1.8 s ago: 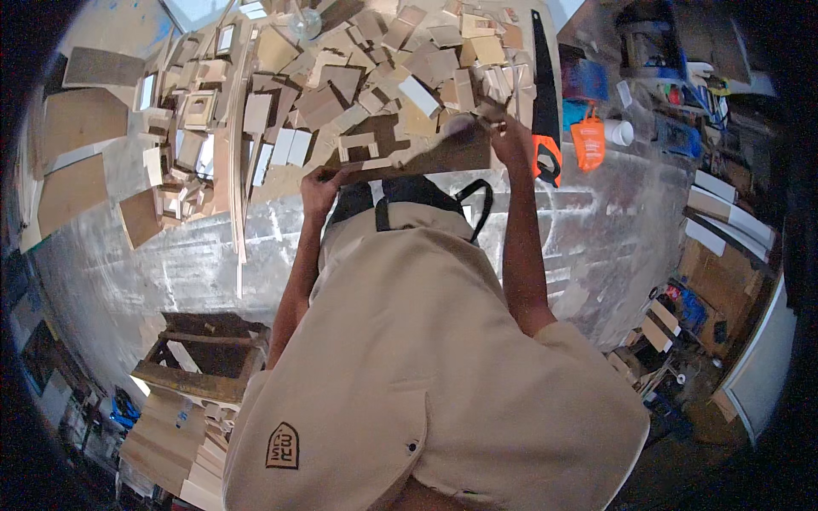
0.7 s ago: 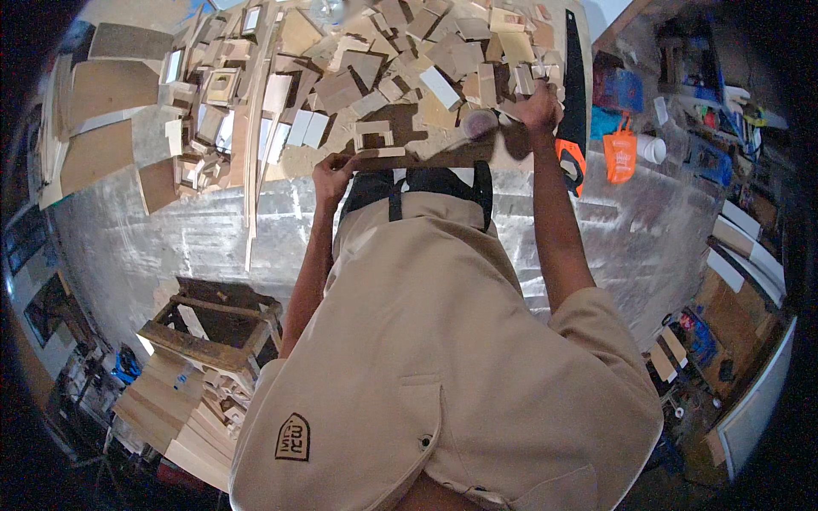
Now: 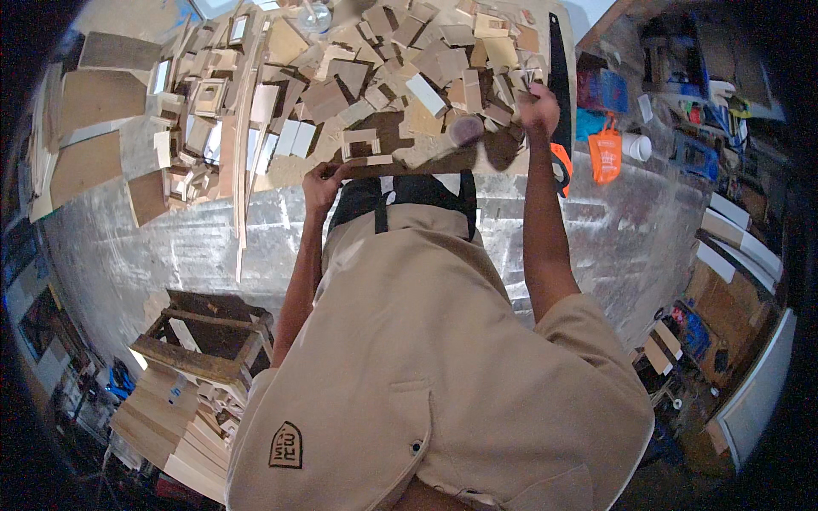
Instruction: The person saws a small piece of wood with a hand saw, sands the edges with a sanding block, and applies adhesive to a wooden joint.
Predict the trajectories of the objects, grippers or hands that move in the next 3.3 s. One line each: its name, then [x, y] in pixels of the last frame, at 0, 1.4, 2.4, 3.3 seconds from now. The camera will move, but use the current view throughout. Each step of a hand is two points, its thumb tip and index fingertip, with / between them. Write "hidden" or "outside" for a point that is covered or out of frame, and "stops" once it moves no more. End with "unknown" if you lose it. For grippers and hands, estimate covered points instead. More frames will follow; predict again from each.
short thin wooden strip: [368, 161] [365, 157] [312, 181] [319, 165]
dark red pencil: [529, 93] [459, 134] [405, 148] [407, 154]
left hand: [347, 166]/[340, 171] [344, 170]/[343, 162] [301, 198]/[296, 192] [320, 174]/[307, 167]
right hand: [518, 93]/[530, 80] [444, 140]/[441, 137] [390, 160]/[395, 149] [389, 162]/[394, 148]

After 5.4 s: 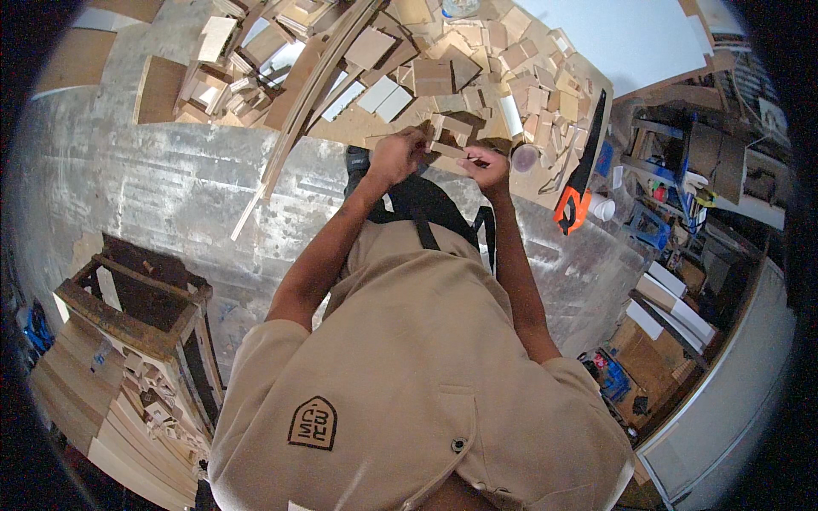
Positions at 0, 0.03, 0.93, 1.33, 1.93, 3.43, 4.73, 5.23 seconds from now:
short thin wooden strip: [446, 151] [446, 151] [446, 150] [445, 150] [445, 151] [490, 163] [496, 153] [442, 159]
dark red pencil: [476, 161] [475, 161] [476, 160] [475, 160] [475, 159] [519, 178] [529, 165] [466, 166]
left hand: [421, 153]/[422, 141] [419, 154]/[422, 141] [422, 149]/[423, 145] [423, 152]/[422, 146] [423, 151]/[423, 146] [472, 160]/[463, 152] [473, 134]/[466, 140] [432, 148]/[427, 150]
right hand: [460, 162]/[465, 151] [460, 162]/[465, 151] [460, 160]/[465, 151] [460, 161]/[466, 151] [461, 162]/[467, 151] [500, 175]/[501, 161] [515, 165]/[513, 147] [457, 166]/[459, 161]

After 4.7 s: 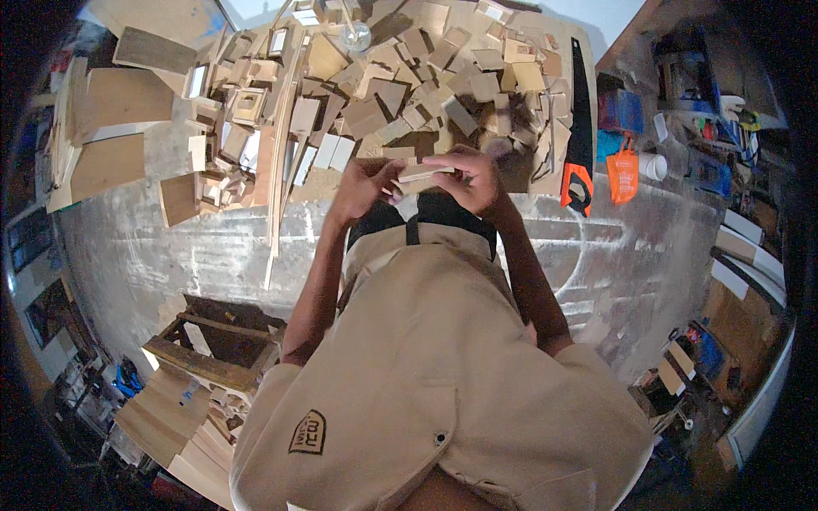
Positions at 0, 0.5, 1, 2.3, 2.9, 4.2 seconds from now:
short thin wooden strip: [421, 172] [404, 185] stops
dark red pencil: [454, 172] [435, 183] stops
left hand: [393, 163]/[398, 168] [386, 181]/[386, 183] stops
right hand: [436, 179]/[429, 162] [424, 186]/[428, 180] stops

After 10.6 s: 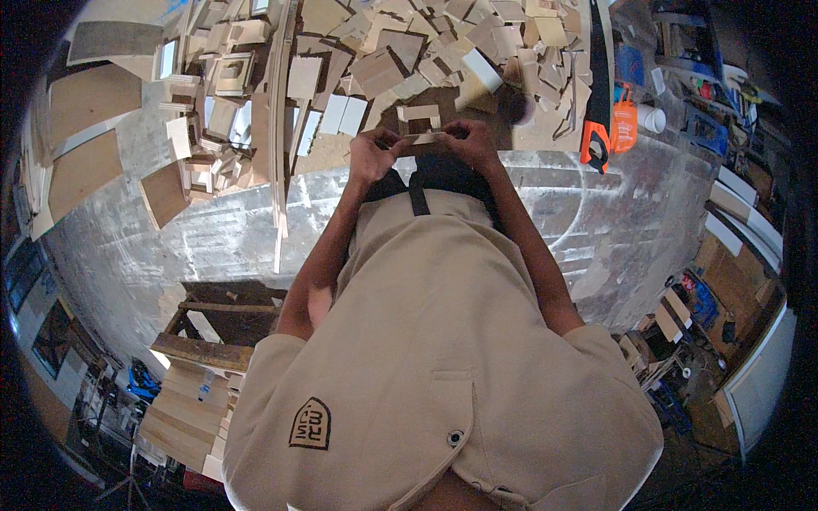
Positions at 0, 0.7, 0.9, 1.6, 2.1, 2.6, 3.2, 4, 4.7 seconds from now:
hand saw with orange handle: [598, 93] [598, 93] [598, 93] [598, 93] [598, 93] [594, 93] [634, 141] [628, 121] [614, 113]
short thin wooden strip: [423, 138] [424, 137] [423, 137] [424, 137] [471, 154] [545, 135] [600, 125] [602, 119] [606, 116]
left hand: [406, 143]/[399, 141] [406, 145]/[402, 142] [406, 144]/[402, 141] [407, 146]/[400, 141] [474, 157]/[462, 151] [526, 162]/[520, 164] [605, 129]/[593, 123] [602, 120]/[600, 116] [605, 119]/[604, 113]
right hand: [441, 135]/[445, 130] [441, 135]/[445, 132] [441, 135]/[446, 131] [442, 135]/[446, 133] [473, 156]/[477, 152] [577, 168]/[589, 149] [625, 170]/[627, 172] [618, 129]/[613, 133] [600, 119]/[596, 120]

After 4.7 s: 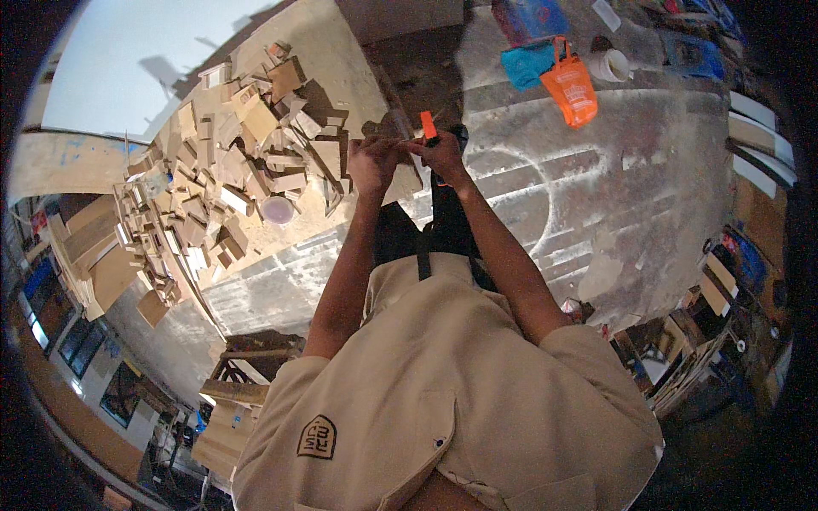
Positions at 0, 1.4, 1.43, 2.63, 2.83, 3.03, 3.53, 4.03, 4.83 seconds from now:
hand saw with orange handle: [428, 125] [432, 121] [432, 120] [381, 147] [374, 144] [379, 139] [378, 137] [382, 137] [391, 129]
left hand: [401, 148]/[398, 141] [386, 113]/[377, 98] [385, 113]/[375, 99] [391, 112]/[377, 98] stops
right hand: [409, 144]/[415, 144] [412, 140]/[424, 144] [412, 140]/[423, 144] [391, 197]/[416, 205] [386, 194]/[411, 202] [388, 186]/[411, 194] [391, 174]/[400, 193] [389, 173]/[401, 192] [397, 166]/[408, 188]

